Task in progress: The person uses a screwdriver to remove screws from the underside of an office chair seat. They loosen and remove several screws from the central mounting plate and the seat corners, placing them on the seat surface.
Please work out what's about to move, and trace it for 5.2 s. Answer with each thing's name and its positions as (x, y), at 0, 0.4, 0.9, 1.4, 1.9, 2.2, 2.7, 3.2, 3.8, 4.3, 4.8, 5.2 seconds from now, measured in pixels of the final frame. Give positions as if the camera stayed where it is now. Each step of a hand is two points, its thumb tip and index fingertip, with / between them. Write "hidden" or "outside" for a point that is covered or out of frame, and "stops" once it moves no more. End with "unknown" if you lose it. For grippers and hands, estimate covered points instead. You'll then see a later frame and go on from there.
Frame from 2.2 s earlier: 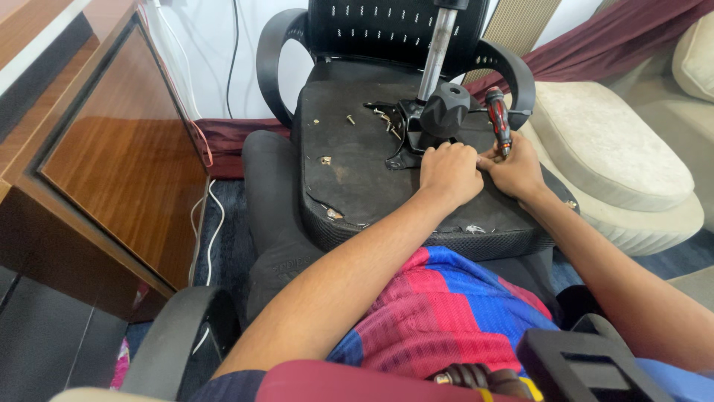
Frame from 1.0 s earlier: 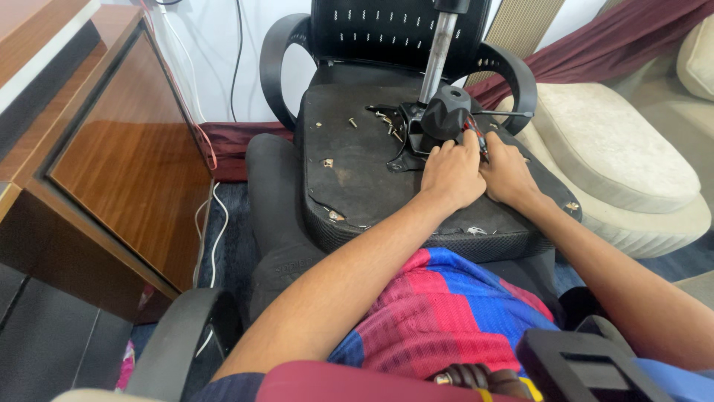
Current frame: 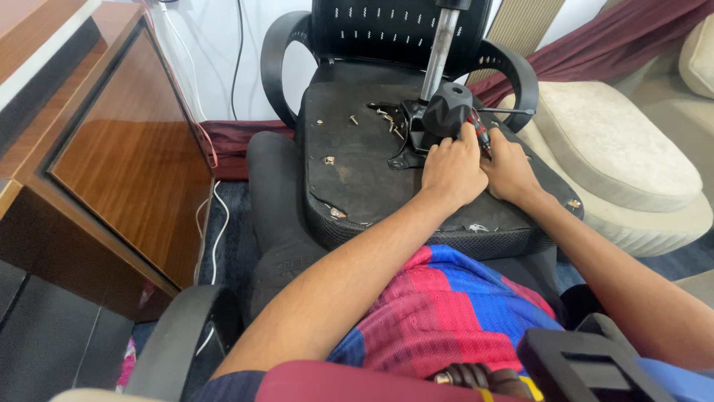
red and black screwdriver: (482, 135) (482, 136) (483, 139) (497, 122) (496, 119) (501, 119) (494, 108) (449, 127) (436, 120) (438, 124) (459, 128) (463, 133)
black office chair seat with mounting plate and gas lift: (432, 163) (432, 163) (432, 163) (432, 163) (432, 163) (432, 163) (432, 163) (422, 160) (420, 155) (437, 151) (445, 155) (449, 154)
left hand: (472, 165)/(466, 137) (471, 166)/(466, 140) (471, 165)/(470, 148) (473, 185)/(479, 171) (475, 262)/(481, 192) (454, 257)/(460, 196) (329, 241)/(337, 208) (323, 233)/(321, 210) (331, 226)/(309, 211) (364, 221)/(344, 210) (390, 236)/(370, 215) (376, 206)/(378, 200)
right hand: (478, 154)/(490, 145) (477, 154)/(490, 146) (480, 154)/(494, 145) (490, 134)/(501, 127) (493, 125)/(492, 141) (495, 120)/(492, 139) (485, 106)/(477, 129) (444, 136)/(445, 143) (418, 129)/(423, 136) (418, 133)/(425, 134) (439, 141)/(444, 134) (434, 151)/(447, 133)

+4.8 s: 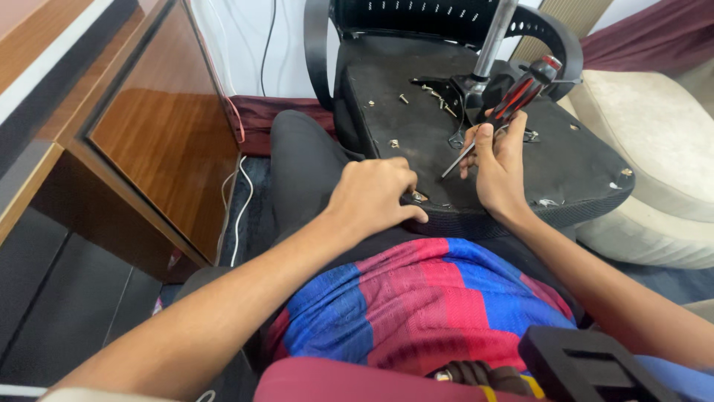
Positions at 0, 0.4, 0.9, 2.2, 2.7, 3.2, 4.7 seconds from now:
red and black screwdriver: (507, 111) (511, 115) (473, 114) (471, 121) (468, 116) (463, 109) (454, 105)
left hand: (423, 219)/(404, 195) (411, 187)/(414, 180) (415, 194)/(414, 189) (421, 194)/(416, 189) (421, 192)/(413, 189) (416, 187)/(411, 185) (413, 189)/(410, 185)
right hand: (484, 123)/(489, 116) (477, 133)/(493, 115) (437, 159)/(446, 133) (437, 155)/(447, 133) (433, 153)/(445, 111) (458, 124)/(445, 105) (442, 112)/(488, 34)

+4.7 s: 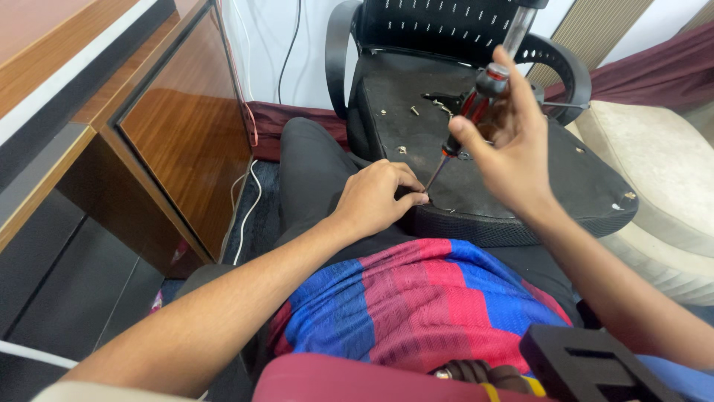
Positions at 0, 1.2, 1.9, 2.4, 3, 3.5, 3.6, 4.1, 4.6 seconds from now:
red and black screwdriver: (466, 121) (466, 132) (468, 129) (466, 129) (459, 131) (458, 133) (463, 131) (476, 138) (477, 133)
right hand: (455, 127)/(500, 57) (436, 175)/(433, 173) (436, 172)/(431, 169) (435, 175)/(439, 167) (434, 178)/(432, 174) (429, 182)/(432, 186) (431, 181)/(432, 185) (436, 175)/(430, 183) (436, 173)/(432, 172)

